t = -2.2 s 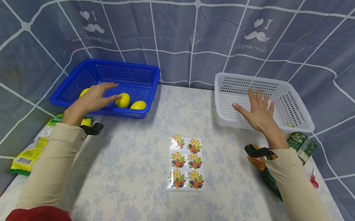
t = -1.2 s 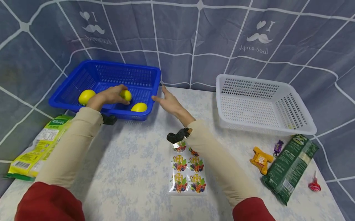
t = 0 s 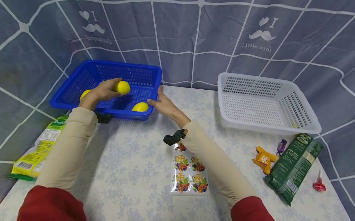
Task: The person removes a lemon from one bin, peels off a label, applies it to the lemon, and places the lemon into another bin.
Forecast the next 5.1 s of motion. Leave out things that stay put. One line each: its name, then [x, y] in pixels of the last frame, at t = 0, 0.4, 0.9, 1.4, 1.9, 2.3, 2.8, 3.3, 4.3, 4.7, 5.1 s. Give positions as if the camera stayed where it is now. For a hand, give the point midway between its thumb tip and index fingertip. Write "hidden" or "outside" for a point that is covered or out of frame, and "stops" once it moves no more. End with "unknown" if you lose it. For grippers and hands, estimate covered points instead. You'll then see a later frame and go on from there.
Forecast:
yellow lemon: [122, 88] [114, 87] [136, 85] [179, 97] [192, 107] [191, 118] [191, 120] [190, 121] hidden hidden hidden
sheet of fruit stickers: [189, 166] [189, 166] [189, 166] [189, 166] [189, 166] [189, 166] [189, 166] [189, 164] [201, 129] stops
fruit sticker: [180, 147] [180, 147] [180, 147] [180, 147] [180, 147] [180, 147] [180, 147] [180, 147] [192, 113] stops
fruit sticker: [198, 149] [198, 149] [198, 149] [198, 149] [198, 149] [198, 149] [198, 149] [198, 147] [214, 118] stops
left hand: [119, 87] [112, 85] [133, 84] [177, 96] [187, 105] [186, 116] [186, 119] [186, 119] [188, 123] [187, 124] [185, 115]
right hand: [153, 91] [152, 91] [158, 92] [186, 95] [192, 105] [191, 116] [195, 119] [195, 145] [209, 118] [209, 115] [210, 114]

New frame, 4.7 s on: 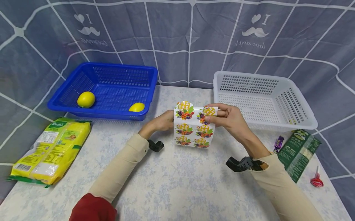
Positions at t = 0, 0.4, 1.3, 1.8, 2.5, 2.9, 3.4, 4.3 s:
yellow lemon: hidden hidden hidden [182, 127] [182, 127] [182, 127] [184, 123] [186, 121]
sheet of fruit stickers: [194, 128] [195, 128] [194, 129] [200, 143] [188, 167] stops
fruit sticker: [185, 110] [185, 110] [186, 112] [186, 107] [185, 107] [185, 108] [185, 112] [191, 118]
fruit sticker: [206, 115] [207, 114] [207, 115] [209, 122] [195, 147] stops
left hand: [183, 123] [181, 114] [186, 104] [184, 100] [182, 100] [182, 101] [183, 105] [189, 112]
right hand: [203, 113] [204, 112] [204, 113] [206, 121] [190, 142] [187, 124] [182, 126] [182, 116]

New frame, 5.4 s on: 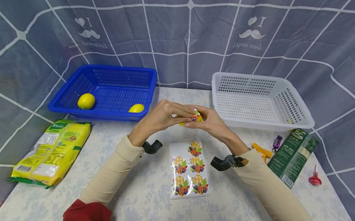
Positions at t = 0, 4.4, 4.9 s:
yellow lemon: [191, 118] [231, 113] [231, 114]
fruit sticker: [194, 117] [232, 115] [233, 114]
left hand: [190, 120] [230, 112] [228, 112]

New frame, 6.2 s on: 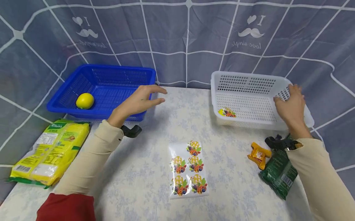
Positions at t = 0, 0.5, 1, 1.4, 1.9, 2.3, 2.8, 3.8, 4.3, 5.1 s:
yellow lemon: [135, 108] [135, 108] [136, 107] [137, 103] [135, 101] [123, 91] [137, 89] [181, 104] [184, 113] [185, 116]
left hand: [164, 97] [131, 104] [134, 106] [135, 102] [133, 99] [121, 89] [134, 87] [177, 103] [180, 111] [181, 115]
right hand: [284, 90] [215, 79] [151, 96] [142, 100] [142, 100] [142, 101] [147, 102] [182, 103] [185, 111] [191, 135]

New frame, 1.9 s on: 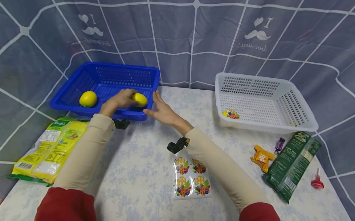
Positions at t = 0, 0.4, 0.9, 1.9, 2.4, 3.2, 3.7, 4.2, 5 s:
yellow lemon: [139, 100] [128, 90] [143, 88] [186, 105] [189, 113] [189, 117] [189, 120] [187, 126] [187, 126]
sheet of fruit stickers: [190, 168] [190, 168] [190, 168] [190, 168] [190, 168] [190, 168] [190, 163] [189, 150] [190, 155]
fruit sticker: [197, 149] [197, 149] [197, 149] [197, 149] [197, 149] [197, 149] [198, 144] [197, 130] [195, 123]
left hand: [137, 98] [126, 88] [139, 86] [182, 103] [185, 112] [185, 116] [185, 116] [194, 121] [193, 118]
right hand: [147, 100] [147, 100] [152, 101] [186, 103] [189, 112] [195, 136] [197, 148] [199, 137] [198, 139]

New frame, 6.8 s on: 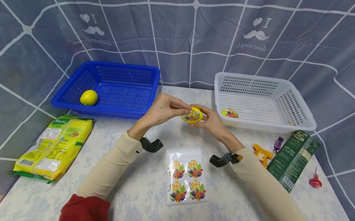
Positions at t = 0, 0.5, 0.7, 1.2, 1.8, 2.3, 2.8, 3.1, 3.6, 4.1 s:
left hand: [188, 111] [189, 109] [189, 110] [190, 107] [193, 119] [192, 118] [192, 117] [193, 116] [194, 113] [194, 112]
right hand: [189, 115] [190, 114] [189, 115] [189, 114] [189, 113] [190, 114] [191, 115] [192, 113] [196, 112] [238, 110]

